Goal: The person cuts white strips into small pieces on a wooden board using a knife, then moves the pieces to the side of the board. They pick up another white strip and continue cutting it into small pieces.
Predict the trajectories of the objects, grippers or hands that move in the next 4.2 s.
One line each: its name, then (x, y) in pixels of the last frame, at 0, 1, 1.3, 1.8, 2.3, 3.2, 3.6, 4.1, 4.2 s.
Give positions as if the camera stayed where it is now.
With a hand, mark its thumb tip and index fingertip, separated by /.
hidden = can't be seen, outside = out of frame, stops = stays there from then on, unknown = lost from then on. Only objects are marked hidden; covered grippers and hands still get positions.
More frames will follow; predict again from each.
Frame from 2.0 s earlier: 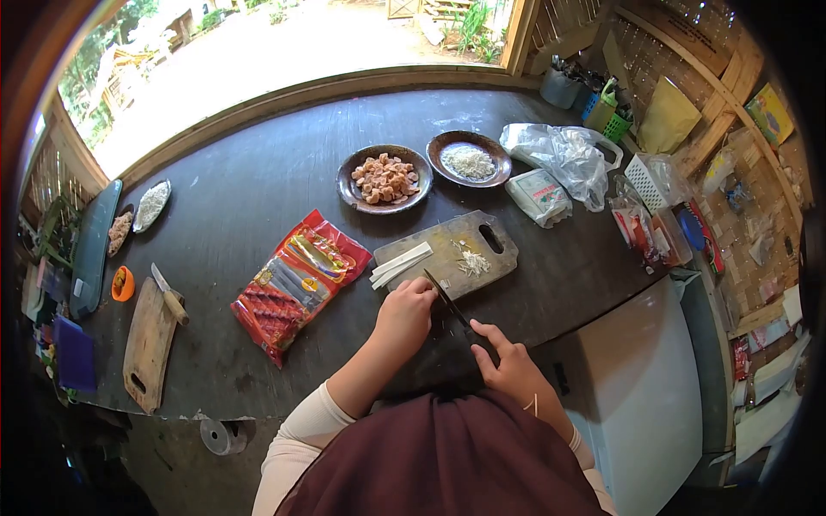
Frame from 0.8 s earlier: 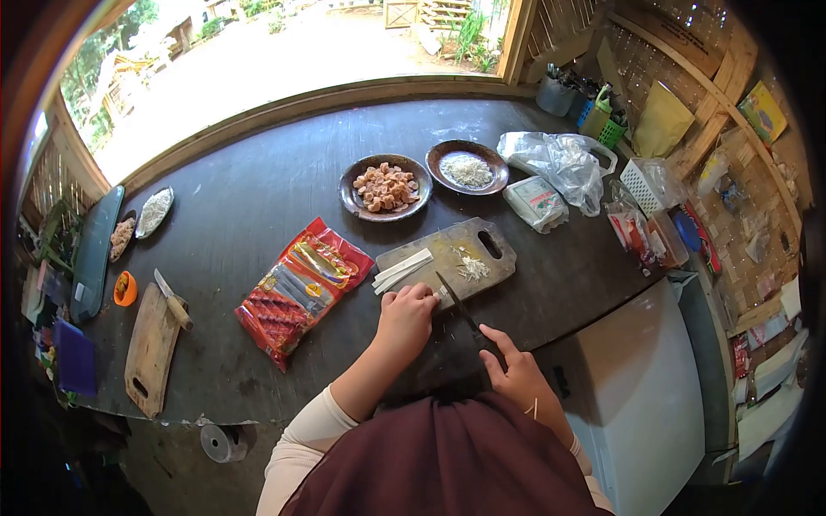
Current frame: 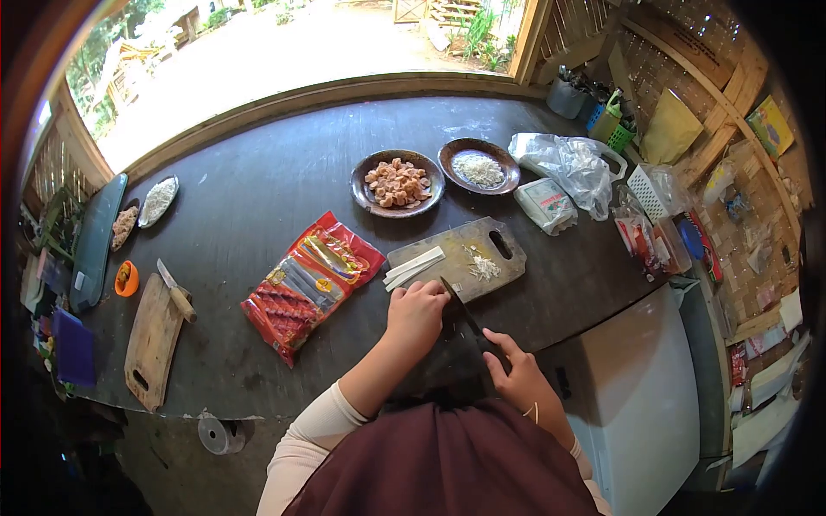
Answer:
black kitchen knife: (472, 322) (473, 309) (491, 292) (493, 281) (508, 248) (499, 251) stops
white food strip: hidden hidden (448, 295) (448, 290) (466, 263) (479, 245) stops
left hand: (436, 311)/(446, 300) (441, 305)/(446, 301) (445, 300)/(450, 283) (445, 297)/(447, 271) (463, 267)/(461, 249) (477, 259)/(481, 252) stops
right hand: (487, 358)/(487, 333) (489, 339)/(487, 315) (508, 325)/(504, 305) (517, 301)/(511, 298) (528, 259)/(526, 264) (524, 285)/(509, 257) stops

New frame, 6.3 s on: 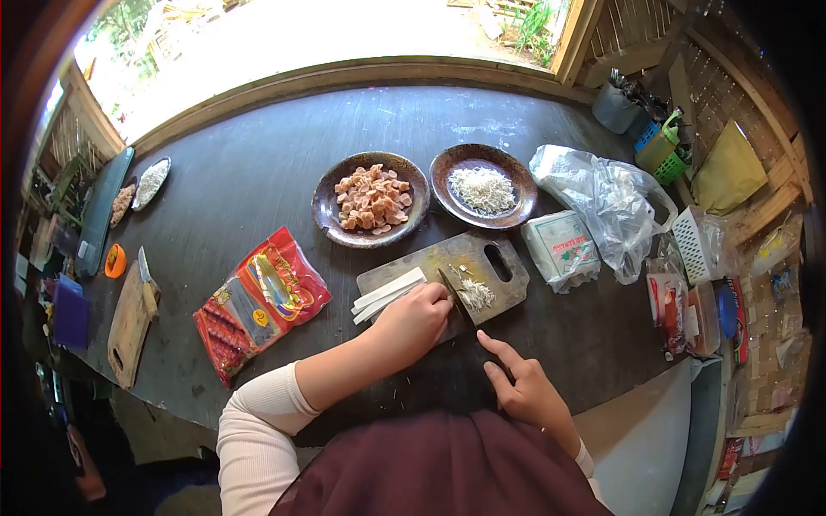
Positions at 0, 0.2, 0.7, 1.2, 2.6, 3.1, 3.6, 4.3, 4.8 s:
right hand: (490, 369)/(482, 335) (499, 383)/(491, 348) (495, 376)/(488, 341) (495, 380)/(488, 346) (491, 373)/(485, 337) (488, 370)/(481, 335) (491, 371)/(483, 338) (494, 375)/(489, 339) (491, 380)/(485, 345)

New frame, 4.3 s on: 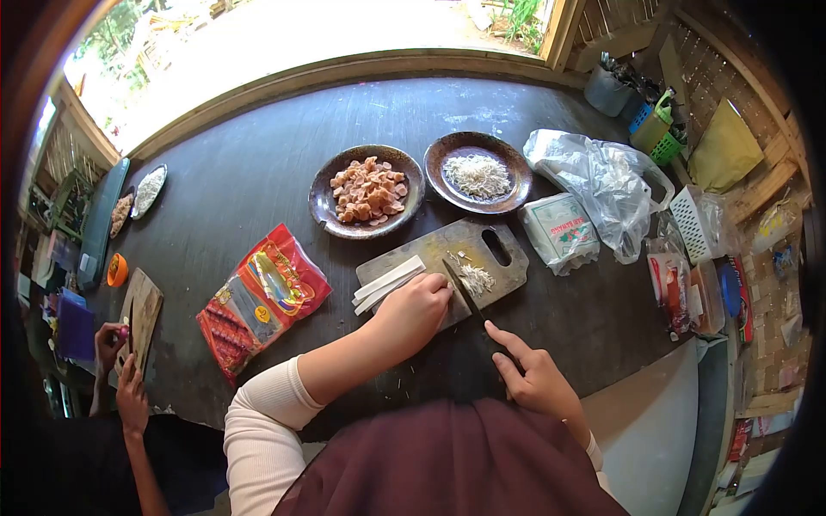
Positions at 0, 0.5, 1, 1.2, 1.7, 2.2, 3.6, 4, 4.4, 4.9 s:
black kitchen knife: (479, 315) (476, 319) (475, 316) (476, 318) (479, 322) (478, 322) (482, 326) (481, 328) stops
right hand: (497, 359)/(490, 324) (495, 365)/(486, 330) (496, 362)/(486, 329) (498, 362)/(488, 329) (502, 365)/(492, 332) (499, 365)/(489, 333) (499, 367)/(493, 335) (499, 368)/(493, 342) stops

